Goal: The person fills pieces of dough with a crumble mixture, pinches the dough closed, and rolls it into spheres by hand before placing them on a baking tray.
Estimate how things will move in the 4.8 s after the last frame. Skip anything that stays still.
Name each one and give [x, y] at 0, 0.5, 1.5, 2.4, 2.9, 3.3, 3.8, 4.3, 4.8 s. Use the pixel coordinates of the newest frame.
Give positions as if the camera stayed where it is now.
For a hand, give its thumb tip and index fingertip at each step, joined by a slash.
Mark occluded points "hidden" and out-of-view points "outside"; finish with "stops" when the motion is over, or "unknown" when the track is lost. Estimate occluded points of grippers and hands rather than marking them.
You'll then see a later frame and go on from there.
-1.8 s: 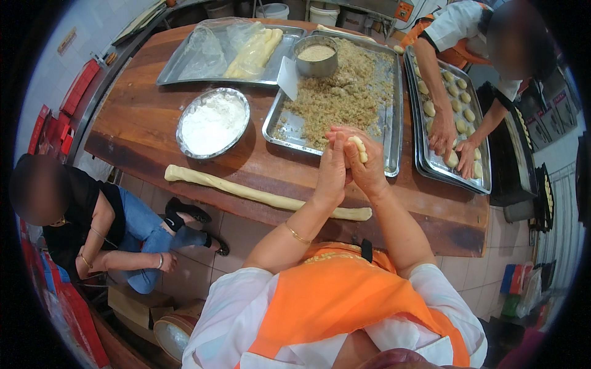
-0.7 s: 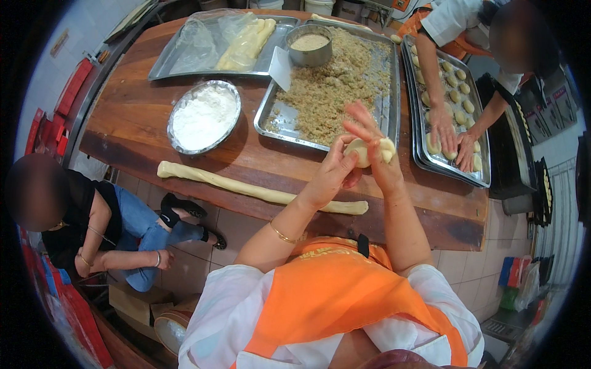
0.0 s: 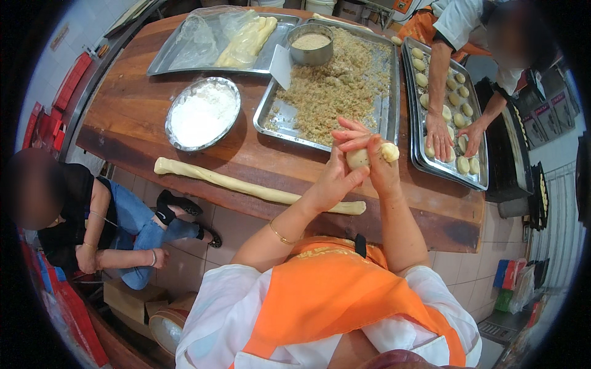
filled dough ball: [361, 158] [356, 159] [346, 155] [340, 160] [338, 158] [337, 156] [340, 162] [340, 162] [340, 181]
small dough scrap: hidden hidden [377, 147] [365, 150] [367, 150] [366, 152] [364, 156] [363, 160] [357, 175]
left hand: [358, 153]/[366, 145] [352, 155]/[364, 146] [346, 147]/[351, 142] [331, 135]/[349, 146] [321, 143]/[345, 149] [319, 142]/[342, 144] [326, 143]/[347, 141] [321, 143]/[346, 149] [341, 162]/[351, 159]
right hand: [375, 143]/[338, 143] [378, 137]/[337, 140] [361, 151]/[368, 147] [358, 158]/[360, 148] [362, 155]/[361, 149] [359, 157]/[359, 149] [358, 162]/[358, 152] [359, 168]/[361, 158] [356, 181]/[352, 170]

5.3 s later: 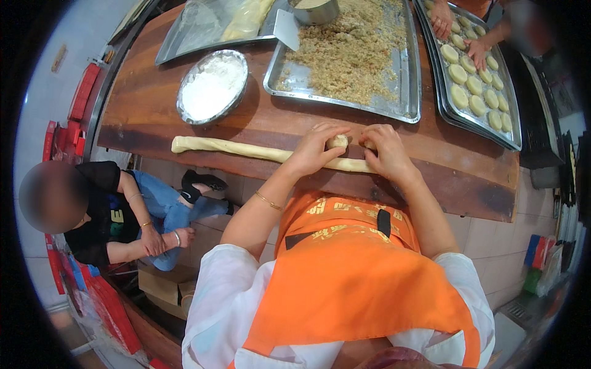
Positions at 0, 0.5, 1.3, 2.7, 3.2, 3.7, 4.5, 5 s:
filled dough ball: [338, 143] [333, 143] [327, 142] [440, 155] stops
long dough rope: [272, 154] [272, 154] [272, 154] [286, 159] [280, 158] [275, 158] [257, 160] [257, 160]
small dough scrap: [368, 144] hidden hidden [387, 144] [387, 144] [387, 144] hidden hidden
left hand: [341, 150]/[346, 129] [337, 108]/[323, 115] [328, 110]/[312, 111] [364, 172]/[365, 156] [356, 175]/[361, 165] [359, 170]/[359, 164] [384, 175]/[392, 166] [416, 178]/[428, 154]
right hand: [368, 148]/[364, 136] [376, 150]/[374, 142] [388, 157]/[386, 151] [434, 165]/[446, 143] [365, 172]/[365, 162] [366, 174]/[371, 175] [395, 173]/[393, 162] [436, 159]/[437, 148]

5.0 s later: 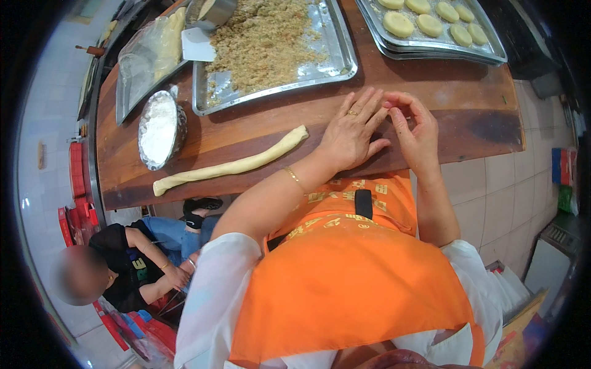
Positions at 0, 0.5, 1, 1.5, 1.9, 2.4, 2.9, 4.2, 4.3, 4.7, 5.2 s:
filled dough ball: [352, 148] [352, 149] [356, 155] [336, 138] [281, 127] [272, 117] [275, 116] [264, 67] [262, 63] [253, 62] [257, 64]
left hand: [383, 135]/[386, 103] [392, 119]/[395, 84] [376, 122]/[379, 95] [327, 136]/[332, 127] [266, 121]/[283, 104] [257, 108]/[276, 92] [260, 109]/[278, 93] [245, 61]/[257, 53] [243, 59]/[255, 51] [244, 57]/[254, 50] [242, 58]/[246, 52]
right hand: [394, 108]/[391, 94] [410, 107]/[407, 92] [401, 111]/[395, 100] [290, 40]/[287, 30] [266, 47]/[276, 26] [284, 6]/[286, 18] [281, 5]/[284, 22] [250, 37]/[251, 31] [247, 45]/[245, 33] [260, 66]/[246, 51] [276, 46]/[267, 30]

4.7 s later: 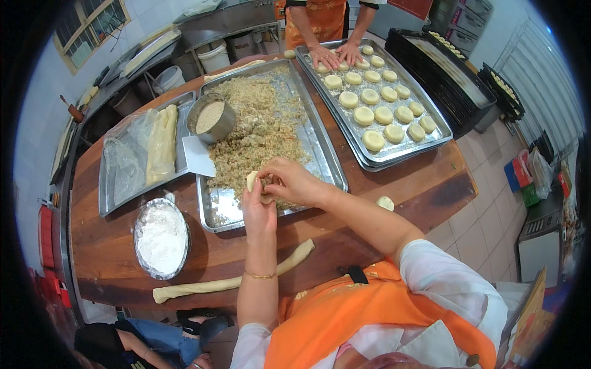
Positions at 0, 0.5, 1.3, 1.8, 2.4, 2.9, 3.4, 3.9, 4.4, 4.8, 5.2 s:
filled dough ball: [260, 185] [260, 187] [257, 188] [264, 192] [269, 194] [256, 188] [269, 191] [269, 200] [278, 204] [288, 208] [296, 212]
left hand: [249, 180]/[256, 172] [247, 180]/[249, 174] [235, 182]/[253, 169] [237, 185]/[252, 180] [249, 183]/[256, 178] [240, 176]/[248, 174] [245, 178]/[258, 173] [247, 186]/[265, 180] [264, 195]/[277, 176] [267, 202]/[280, 183] [274, 211]/[296, 195]
right hand: [269, 190]/[256, 176] [279, 171]/[271, 155] [260, 195]/[255, 186] [261, 192]/[252, 173] [262, 194]/[252, 163] [267, 174]/[257, 153] [265, 187]/[253, 168] [274, 223]/[251, 186] [274, 214]/[256, 184] [270, 227]/[249, 185] [281, 225]/[268, 213]

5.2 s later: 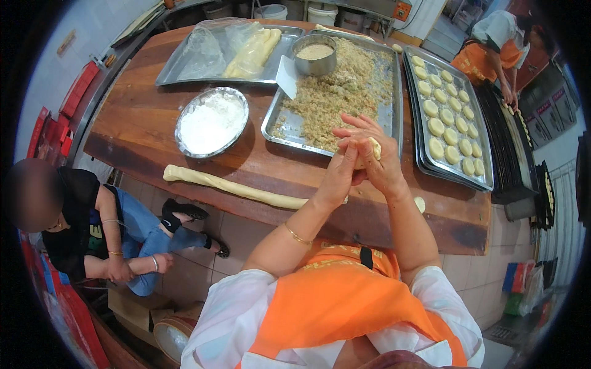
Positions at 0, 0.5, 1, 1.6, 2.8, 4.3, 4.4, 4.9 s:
filled dough ball: [368, 150] [371, 155] [366, 156] [364, 159] [364, 160] [371, 210] [368, 218] [365, 218]
small dough scrap: hidden hidden hidden hidden hidden [402, 194] [383, 205] [372, 198]
left hand: [352, 138]/[369, 141] [351, 141]/[374, 143] [352, 147]/[371, 148] [354, 151]/[367, 144] [362, 151]/[361, 138] [375, 223]/[377, 201] [371, 228]/[376, 207] [375, 198]/[374, 182]
right hand: [356, 148]/[342, 139] [376, 140]/[347, 138] [384, 137]/[347, 134] [374, 141]/[341, 134] [377, 135]/[342, 147] [391, 183]/[385, 178] [390, 198]/[387, 186] [401, 211]/[402, 194]

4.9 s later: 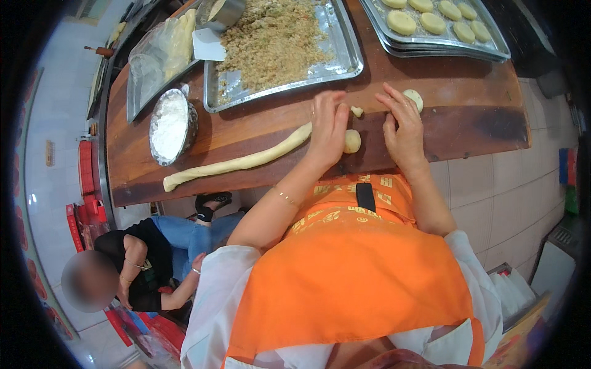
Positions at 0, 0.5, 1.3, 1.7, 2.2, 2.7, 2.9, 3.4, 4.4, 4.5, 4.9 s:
long dough rope: [243, 162] [243, 162] [243, 162] [243, 162] [243, 162] [242, 164] [243, 163] [232, 164] [221, 167] stops
filled dough ball: [350, 141] [354, 142] [350, 134] [350, 137] [369, 134] [444, 86] stops
short dough piece: hidden hidden hidden hidden hidden hidden hidden hidden [371, 111] [364, 101] [332, 126]
left hand: [350, 113]/[343, 94] [358, 103]/[346, 81] [296, 119]/[311, 110] [291, 146]/[311, 143] [320, 132]/[334, 133] [299, 141]/[297, 131] [283, 161]/[279, 145] [292, 158]/[290, 145] [347, 122]/[351, 107] [347, 117]/[351, 106] [319, 132]/[319, 124]
right hand: [393, 117]/[381, 95] [404, 121]/[396, 103] [402, 134]/[395, 121] [356, 141]/[362, 126] [373, 141]/[374, 120] [431, 106]/[428, 91] [353, 127]/[348, 118] [293, 155]/[295, 141] [377, 116]/[373, 102] [373, 113]/[371, 99] [358, 135]/[345, 123]

